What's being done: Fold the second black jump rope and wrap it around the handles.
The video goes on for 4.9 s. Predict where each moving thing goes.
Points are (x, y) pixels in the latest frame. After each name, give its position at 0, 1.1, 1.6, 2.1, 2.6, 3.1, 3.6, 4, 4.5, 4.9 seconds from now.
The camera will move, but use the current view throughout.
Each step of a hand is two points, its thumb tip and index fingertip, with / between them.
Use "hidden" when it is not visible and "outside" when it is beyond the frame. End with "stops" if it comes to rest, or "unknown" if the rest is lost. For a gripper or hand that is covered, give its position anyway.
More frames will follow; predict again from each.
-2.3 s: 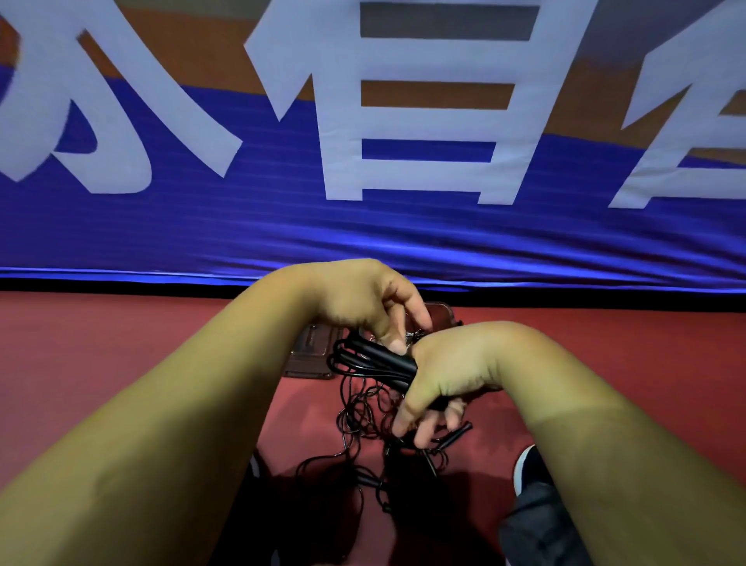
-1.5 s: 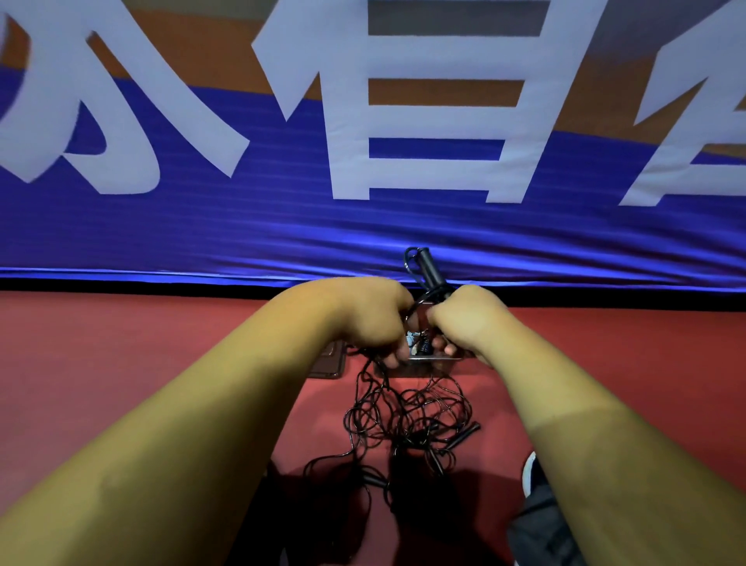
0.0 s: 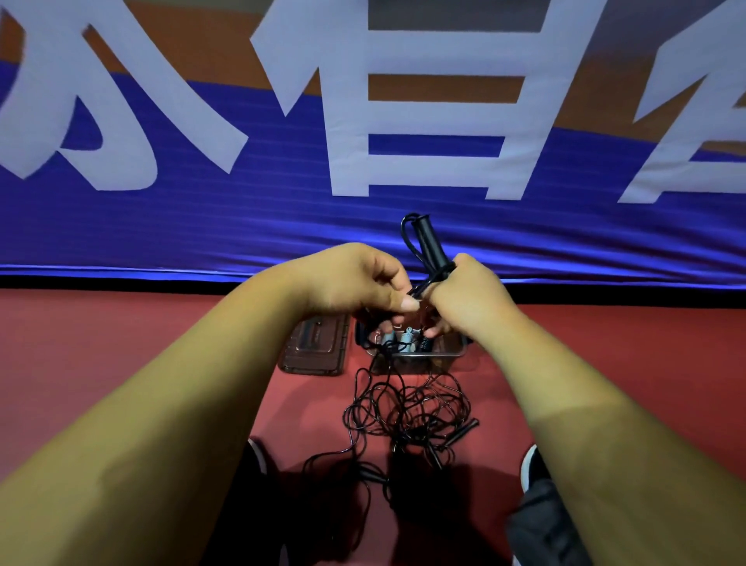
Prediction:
black jump rope: (442, 272) (461, 256) (427, 283) (423, 293) (445, 280) (464, 281) (456, 288) (435, 290) (446, 287) (450, 294)
left hand: (412, 308)/(402, 309) (380, 269)/(360, 282) (423, 262)/(407, 260) (416, 258)/(408, 254) (433, 229)/(425, 264) (437, 319)/(435, 337) (430, 327)/(418, 317) (410, 328)/(411, 343) (429, 289)/(412, 303) (425, 309)/(434, 331)
right hand: (426, 290)/(439, 280) (445, 281)/(446, 277) (421, 302)/(421, 292) (400, 332)/(409, 304) (435, 308)/(439, 304) (459, 304)/(462, 304) (453, 308)/(452, 311) (424, 324)/(425, 308) (442, 313)/(436, 308) (442, 321)/(439, 326)

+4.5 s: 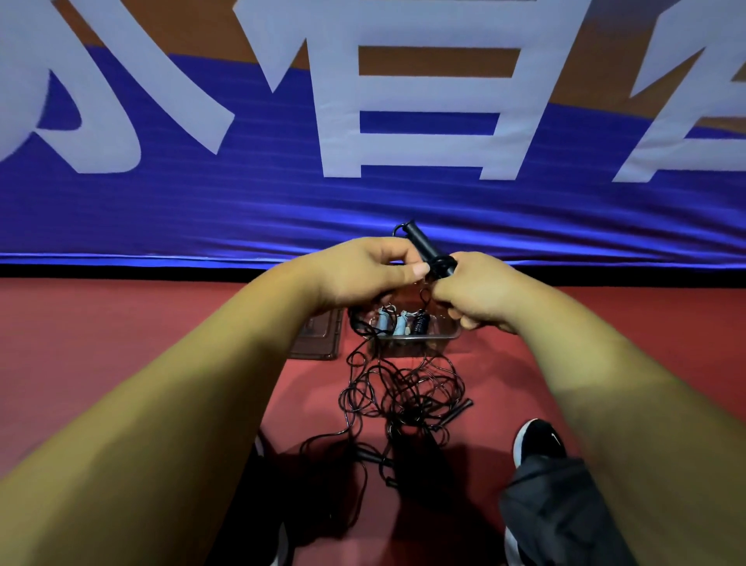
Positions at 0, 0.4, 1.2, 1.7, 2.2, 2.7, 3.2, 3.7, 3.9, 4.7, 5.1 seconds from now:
black jump rope: (441, 266) (445, 273) (402, 324) (411, 326) (437, 262) (443, 257) (428, 274) (449, 253) (463, 245) (491, 233) (447, 262)
left hand: (423, 267)/(406, 282) (419, 288)/(428, 309) (375, 330)/(390, 337) (405, 315)/(423, 309) (402, 286)/(387, 285) (409, 314)/(405, 297) (411, 305)/(397, 313) (407, 335)/(407, 322) (425, 310)/(408, 298) (436, 202)/(431, 185) (423, 302)/(413, 280)
right hand: (436, 293)/(430, 288) (437, 301)/(433, 307) (406, 353)/(431, 365) (416, 356)/(433, 366) (426, 277)/(436, 275) (434, 278)/(434, 278) (402, 260)/(410, 274) (431, 230)/(428, 249) (448, 218)/(453, 242) (481, 206)/(479, 225) (432, 240)/(437, 251)

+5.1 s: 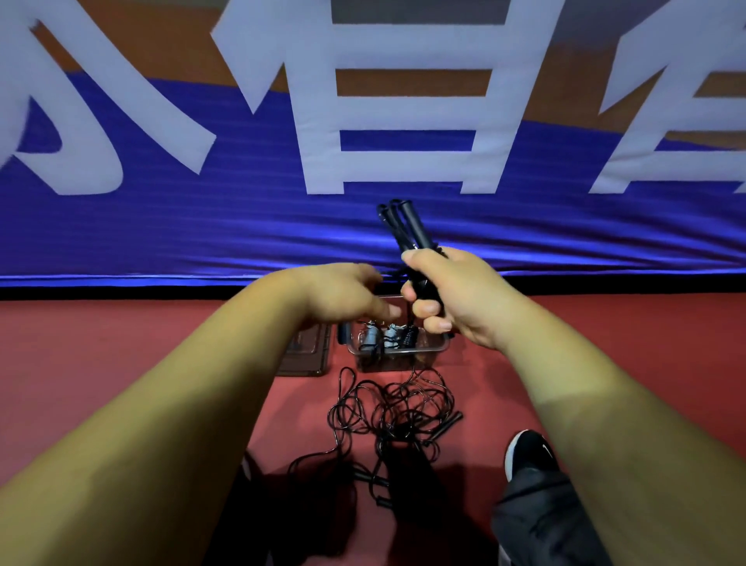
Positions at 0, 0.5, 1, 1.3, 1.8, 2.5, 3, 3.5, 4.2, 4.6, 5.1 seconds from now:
black jump rope: (423, 278) (424, 276) (439, 274) (420, 320) (403, 335) (428, 311) (447, 256) (459, 256) (432, 259) (424, 276) (426, 278)
left hand: (400, 318)/(391, 296) (399, 305)/(407, 307) (390, 338)/(395, 332) (369, 301)/(381, 300) (390, 304)/(410, 305) (401, 334)/(391, 326) (374, 240)/(377, 240) (399, 214)/(396, 204) (411, 276)/(406, 295) (392, 285)/(399, 283) (408, 286)/(402, 307)
right hand: (406, 257)/(412, 268) (409, 256)/(417, 270) (419, 251)/(431, 264) (402, 312)/(419, 333) (403, 354)/(406, 359) (408, 310)/(408, 313) (429, 246)/(433, 248) (442, 241)/(447, 247) (421, 268)/(424, 273) (418, 289)/(425, 292) (415, 300)/(408, 308)

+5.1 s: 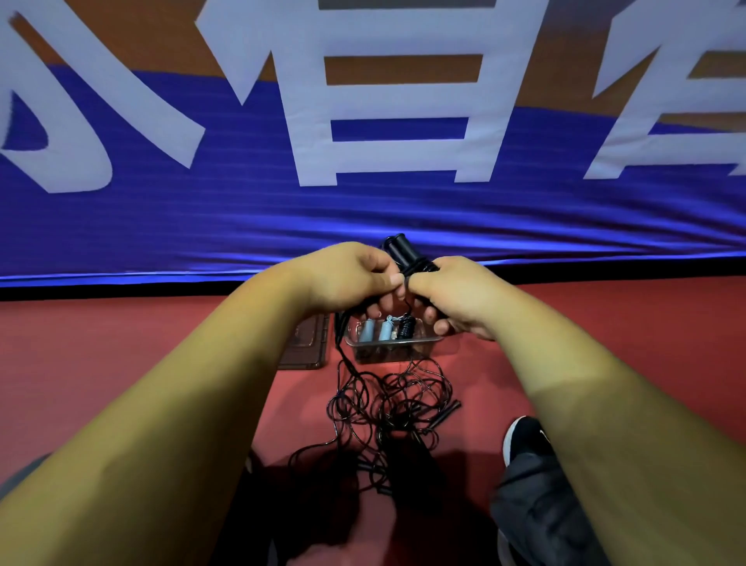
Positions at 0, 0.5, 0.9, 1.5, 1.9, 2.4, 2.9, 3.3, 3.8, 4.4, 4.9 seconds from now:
black jump rope: (420, 267) (417, 290) (428, 271) (434, 259) (415, 314) (406, 340) (409, 297) (404, 280) (415, 274) (420, 269) (413, 276)
left hand: (401, 276)/(396, 297) (386, 314)/(390, 325) (398, 307)/(369, 311) (374, 323)/(378, 313) (361, 276)/(366, 276) (375, 280)/(391, 277) (379, 307)/(372, 295) (367, 274)/(358, 268) (358, 303)/(374, 297) (379, 288)/(361, 280) (394, 284)/(385, 288)
right hand: (409, 289)/(403, 298) (393, 272)/(400, 289) (407, 249)/(412, 263) (414, 236)/(421, 250) (387, 308)/(392, 323) (382, 336)/(385, 335) (397, 289)/(400, 297) (389, 267)/(392, 275) (404, 262)/(405, 274) (408, 255)/(409, 262) (406, 264)/(406, 277)

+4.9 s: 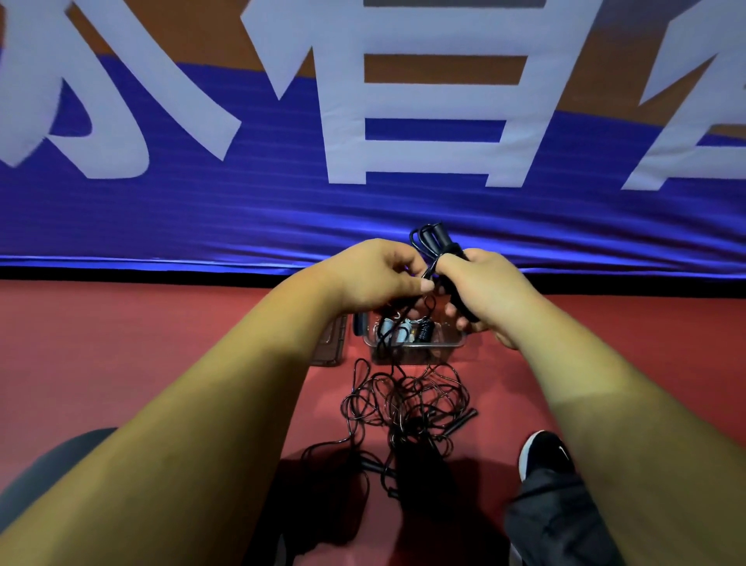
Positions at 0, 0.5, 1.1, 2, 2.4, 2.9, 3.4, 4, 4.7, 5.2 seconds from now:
black jump rope: (445, 279) (440, 285) (444, 361) (446, 301) (449, 281) (441, 284) (441, 333) (439, 307) (433, 290) (452, 308)
left hand: (427, 286)/(416, 290) (408, 300)/(407, 319) (400, 321)/(422, 316) (413, 287)/(390, 301) (427, 268)/(411, 289) (409, 302)/(393, 307) (395, 304)/(412, 304) (436, 304)/(424, 305) (406, 308)/(412, 326) (483, 362)/(444, 287)
right hand: (439, 267)/(437, 280) (425, 259)/(423, 284) (416, 355)/(432, 385) (427, 281)/(435, 293) (437, 233)/(429, 269) (423, 242)/(422, 269) (402, 307)/(412, 350) (436, 315)/(439, 327) (427, 295)/(433, 312) (433, 270)/(431, 293)

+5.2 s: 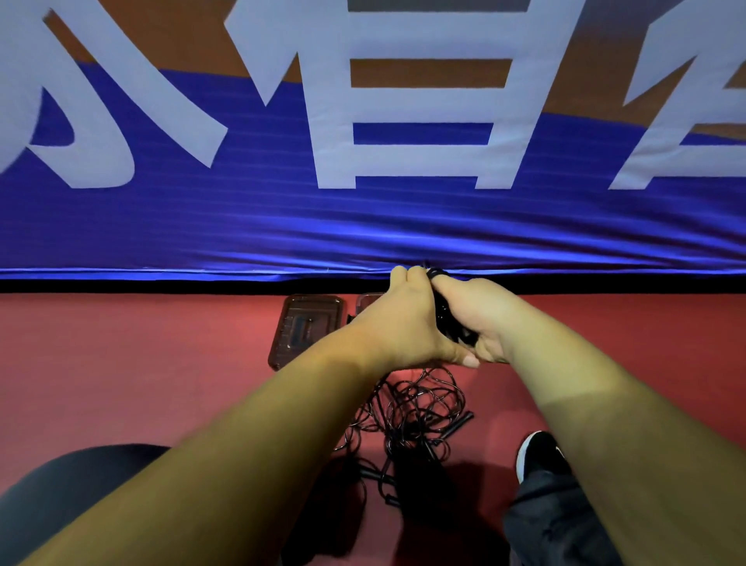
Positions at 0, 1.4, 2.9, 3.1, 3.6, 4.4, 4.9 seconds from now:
black jump rope: (444, 313) (449, 302) (440, 308) (441, 307) (434, 298) (436, 331) (444, 355)
left hand: (476, 367)/(436, 291) (487, 338)/(450, 273) (418, 258)/(413, 272) (397, 273)/(401, 273) (389, 292)/(365, 301) (375, 306)/(393, 308) (393, 305)/(385, 297)
right hand: (425, 274)/(422, 298) (441, 254)/(433, 287) (418, 270)/(424, 293) (419, 274)/(421, 289) (405, 269)/(404, 285) (400, 313)/(405, 333) (409, 348)/(414, 358)

